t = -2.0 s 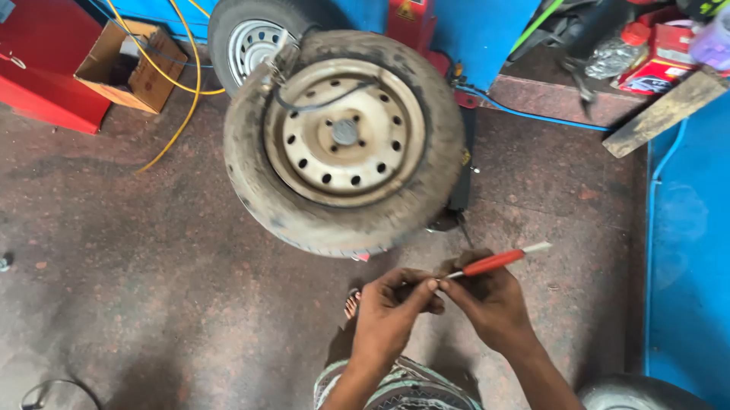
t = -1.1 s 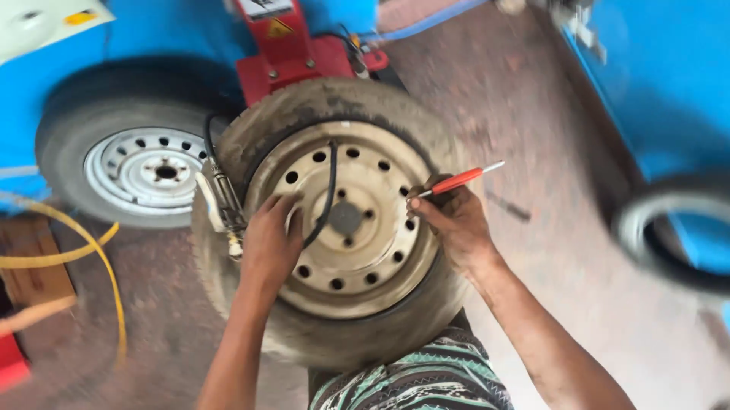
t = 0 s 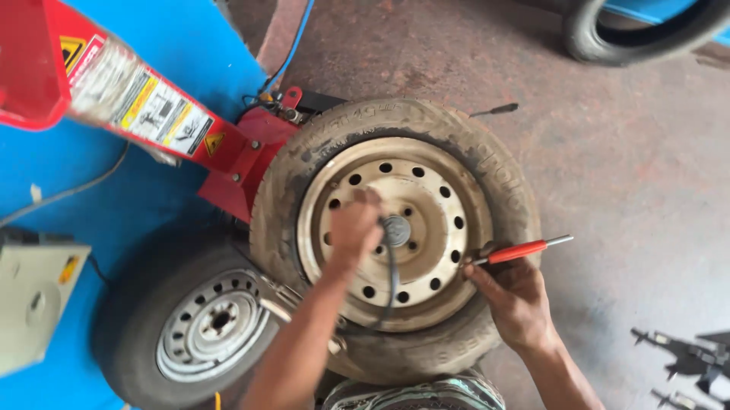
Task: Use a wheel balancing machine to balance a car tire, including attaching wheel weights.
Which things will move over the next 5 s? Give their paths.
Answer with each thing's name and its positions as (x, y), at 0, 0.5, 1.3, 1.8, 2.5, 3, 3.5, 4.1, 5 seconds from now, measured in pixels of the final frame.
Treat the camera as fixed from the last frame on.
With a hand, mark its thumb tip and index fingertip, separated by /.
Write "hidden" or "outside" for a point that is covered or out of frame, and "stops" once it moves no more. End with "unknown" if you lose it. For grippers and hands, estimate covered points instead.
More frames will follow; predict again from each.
red-handled valve core tool: (517, 252) (379, 198) (345, 188) (342, 200) (329, 195) (322, 193) (334, 195) (334, 196) (323, 189)
left hand: (377, 211)/(377, 202) (304, 246)/(311, 235) (303, 207)/(303, 194) (326, 201)/(332, 184) (325, 193)/(329, 186) stops
right hand: (471, 270)/(479, 252) (346, 198)/(360, 192) (332, 192)/(338, 183) (336, 203)/(340, 174) (320, 199)/(337, 203) (321, 196)/(328, 191) (328, 198)/(349, 204) (324, 201)/(348, 200) (329, 197)/(332, 187)

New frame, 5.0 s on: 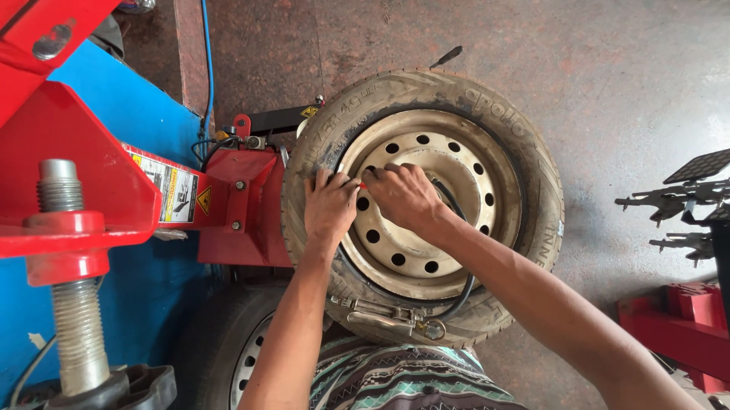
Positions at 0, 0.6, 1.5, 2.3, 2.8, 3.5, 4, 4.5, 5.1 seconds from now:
red-handled valve core tool: (366, 184) (367, 186) (367, 185) (394, 150) hidden hidden hidden hidden hidden
metal tire inflator gauge with black hose: (386, 318) (386, 318) (386, 318) (386, 318) (392, 314) (401, 308) (402, 326) (395, 323) (379, 306)
left hand: (357, 189)/(358, 182) (357, 192)/(359, 182) (354, 191)/(356, 182) (352, 194)/(352, 183) (377, 281)/(368, 264) (390, 314)/(387, 299) (393, 332)/(399, 299) (396, 331)/(385, 301) (384, 315)/(367, 293)
right hand: (376, 188)/(373, 179) (374, 192)/(382, 190) (382, 187)/(377, 185) (395, 158)/(396, 147) unknown

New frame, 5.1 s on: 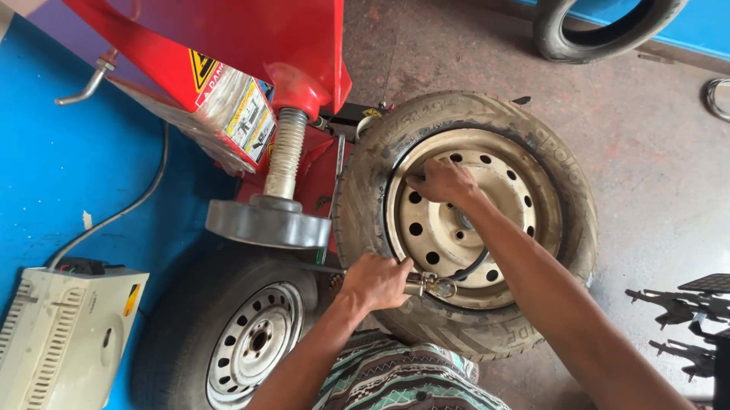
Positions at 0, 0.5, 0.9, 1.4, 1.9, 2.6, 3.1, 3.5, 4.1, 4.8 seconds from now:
metal tire inflator gauge with black hose: (411, 284) (412, 275) (418, 271) (420, 266) (427, 264) (437, 277) stops
left hand: (409, 296)/(398, 272) (409, 286)/(401, 263) (408, 277)/(406, 258) (410, 275)/(407, 256) (420, 275)/(411, 252) (421, 282)/(420, 264) (439, 288)/(425, 268) stops
right hand: (407, 181)/(414, 176) (414, 179)/(410, 175) (413, 178)/(414, 180) (424, 183)/(422, 185) stops

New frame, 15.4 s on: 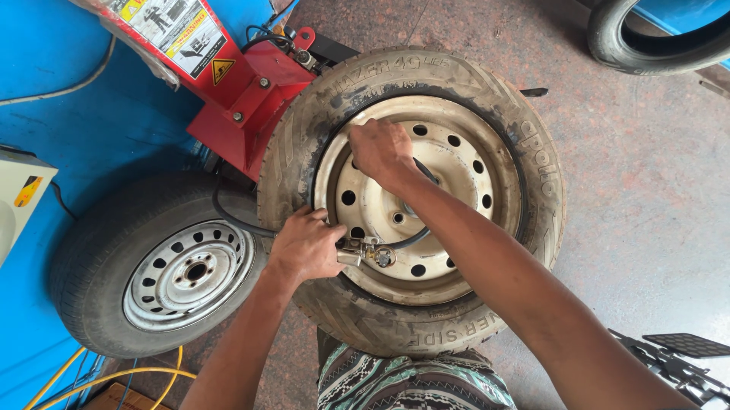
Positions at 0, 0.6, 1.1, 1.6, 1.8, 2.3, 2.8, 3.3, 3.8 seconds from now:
metal tire inflator gauge with black hose: (350, 252) (350, 252) (350, 251) (343, 259) (332, 296) outside outside outside outside
left hand: (346, 264)/(334, 243) (344, 264)/(335, 242) (345, 263)/(336, 241) (334, 271)/(337, 245) (321, 303)/(329, 274) outside outside outside (173, 152)/(166, 142)
right hand: (364, 149)/(364, 149) (364, 148)/(365, 148) (364, 149)/(365, 147) (360, 146)/(365, 143) (320, 154)/(341, 162) (326, 208)/(338, 195) (241, 232)/(255, 201) (93, 202)/(109, 135) (280, 222)/(288, 197)

